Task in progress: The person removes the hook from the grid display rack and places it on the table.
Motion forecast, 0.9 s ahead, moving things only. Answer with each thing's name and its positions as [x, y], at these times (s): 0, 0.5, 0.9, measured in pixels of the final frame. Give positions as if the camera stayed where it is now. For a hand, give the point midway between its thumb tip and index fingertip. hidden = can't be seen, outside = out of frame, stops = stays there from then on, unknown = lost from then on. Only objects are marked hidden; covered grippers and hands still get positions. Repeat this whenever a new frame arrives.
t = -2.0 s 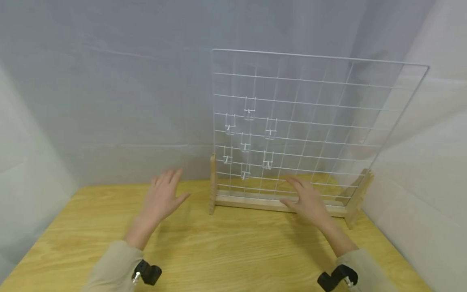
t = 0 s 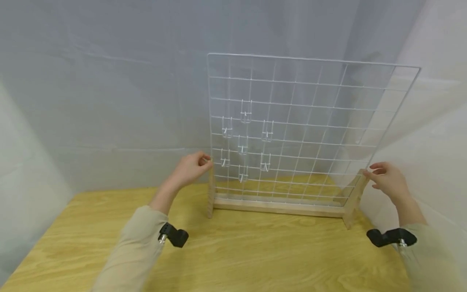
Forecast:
left hand: [207, 161] [209, 150] [212, 141]

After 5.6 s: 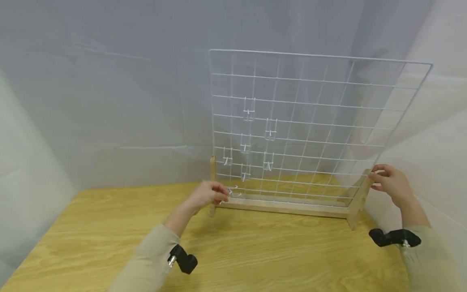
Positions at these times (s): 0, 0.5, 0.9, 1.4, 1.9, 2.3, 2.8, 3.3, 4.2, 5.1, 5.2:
white metal hook: [231, 191] [237, 205] [241, 215] [244, 225] [245, 231] stops
left hand: [222, 195] [226, 207] [229, 216] [233, 224] [233, 230] [233, 231] [229, 229] [222, 221] [211, 196] [207, 175] [207, 173]

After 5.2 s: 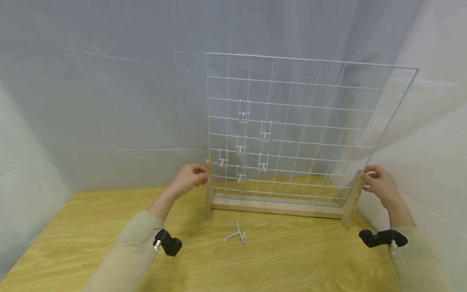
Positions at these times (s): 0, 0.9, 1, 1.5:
left hand: [203, 174] [214, 161] [216, 160] [218, 162]

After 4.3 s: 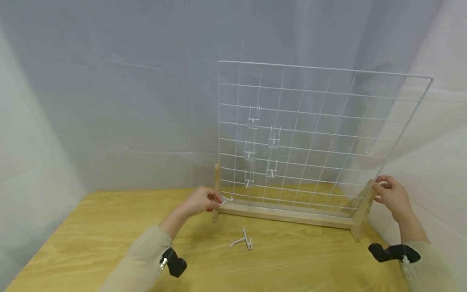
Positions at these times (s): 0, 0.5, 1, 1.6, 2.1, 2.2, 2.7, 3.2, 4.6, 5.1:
white metal hook: [226, 200] [222, 217] [221, 226] [223, 233] [223, 236] stops
left hand: [214, 204] [210, 218] [208, 227] [211, 232] [211, 235] [211, 235] [209, 235] [214, 214] [233, 184] [240, 180]

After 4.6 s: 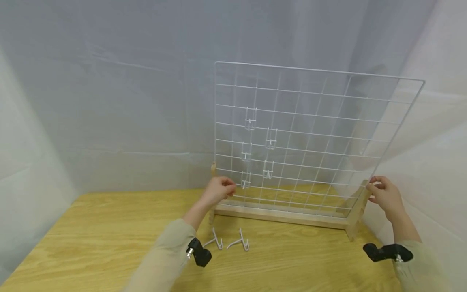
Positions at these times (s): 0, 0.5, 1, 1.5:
left hand: [230, 185] [236, 181] [241, 182] [241, 181]

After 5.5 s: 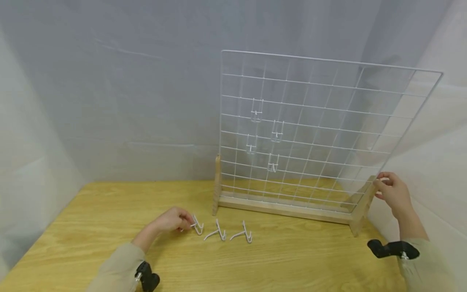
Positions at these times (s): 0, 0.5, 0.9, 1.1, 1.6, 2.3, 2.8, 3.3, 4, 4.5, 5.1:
left hand: [188, 224] [187, 226] [186, 227] [186, 226] [184, 225] [188, 212] [195, 201] [203, 193] [210, 183] [216, 176] [226, 167]

